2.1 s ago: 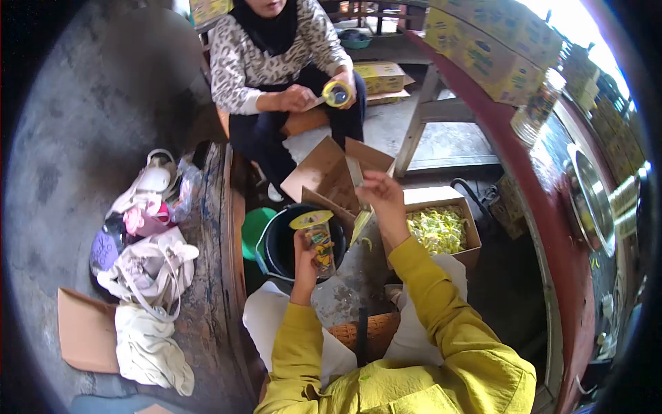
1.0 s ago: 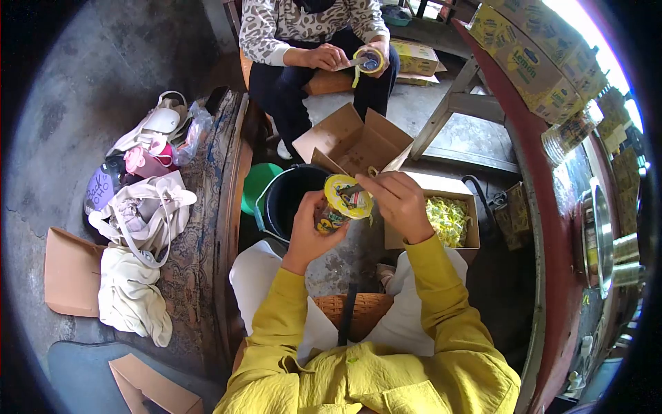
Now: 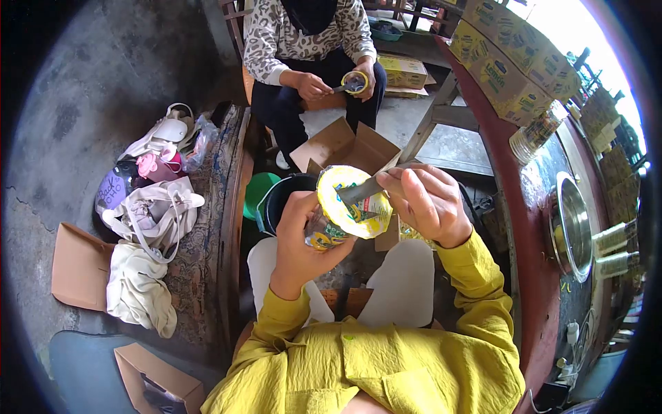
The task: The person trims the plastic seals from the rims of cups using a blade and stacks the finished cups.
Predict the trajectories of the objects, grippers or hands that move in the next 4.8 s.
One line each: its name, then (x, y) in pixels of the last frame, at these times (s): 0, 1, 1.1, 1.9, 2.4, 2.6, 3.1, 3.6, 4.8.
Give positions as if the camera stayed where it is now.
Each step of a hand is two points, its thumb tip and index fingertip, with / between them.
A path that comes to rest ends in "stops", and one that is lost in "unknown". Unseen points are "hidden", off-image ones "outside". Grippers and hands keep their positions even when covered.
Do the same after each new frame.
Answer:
clear printed plastic cup with yellow rim: (341, 210) (364, 209) (365, 209) (369, 219) (374, 237) (376, 231) (374, 205) (382, 219) (380, 210)
flat metal blade: (361, 190) (386, 190) (386, 190) (397, 205) (387, 210) (391, 201) (393, 184) (401, 189) (403, 183)
printed plastic seal film: (355, 205) (376, 194) (377, 194) (379, 205) (380, 210) (384, 205) (375, 182) (389, 196) (397, 199)
left hand: (352, 232)/(331, 195) (376, 236)/(359, 198) (376, 234)/(359, 197) (380, 256)/(372, 209) (373, 273)/(393, 229) (372, 264)/(389, 212) (385, 233)/(368, 194) (386, 260)/(384, 216) (387, 245)/(378, 202)
right hand: (391, 194)/(393, 169) (410, 186)/(417, 163) (410, 184)/(418, 162) (412, 198)/(415, 164) (406, 206)/(409, 174) (409, 204)/(414, 172) (419, 191)/(417, 156) (416, 199)/(412, 170) (426, 188)/(420, 159)

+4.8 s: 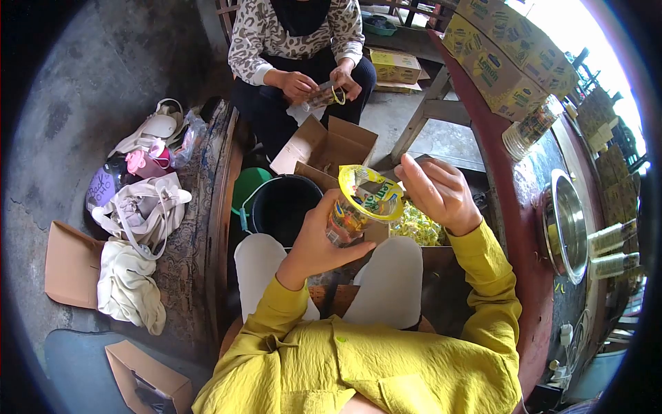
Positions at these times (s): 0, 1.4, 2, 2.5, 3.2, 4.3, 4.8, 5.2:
clear printed plastic cup with yellow rim: (360, 206) (381, 259) (370, 254) (323, 265) (331, 254) (334, 204) (334, 205) (329, 211)
flat metal blade: (384, 178) (403, 185) (410, 182) hidden hidden (412, 157) (374, 203) (371, 205)
printed plastic seal film: (379, 195) (397, 239) (400, 217) (437, 197) hidden hidden hidden hidden
left hand: (368, 243)/(359, 198) (342, 300)/(391, 296) (325, 296)/(376, 294) (303, 297)/(342, 278) (325, 284)/(349, 259) (340, 234)/(324, 195) (357, 236)/(325, 194) (360, 238)/(318, 193)
right hand: (410, 184)/(401, 153) (396, 225)/(390, 211) (411, 204)/(409, 198) (441, 193)/(443, 191) (449, 193)/(443, 187) (410, 173)/(416, 162) (372, 216)/(381, 208) (366, 219)/(375, 209)

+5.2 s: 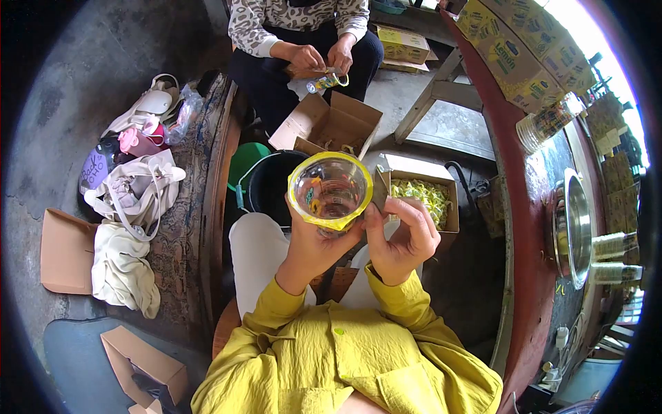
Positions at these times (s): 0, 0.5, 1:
right hand: (373, 206)/(385, 196) (374, 214)/(388, 210) (375, 212)/(387, 210)

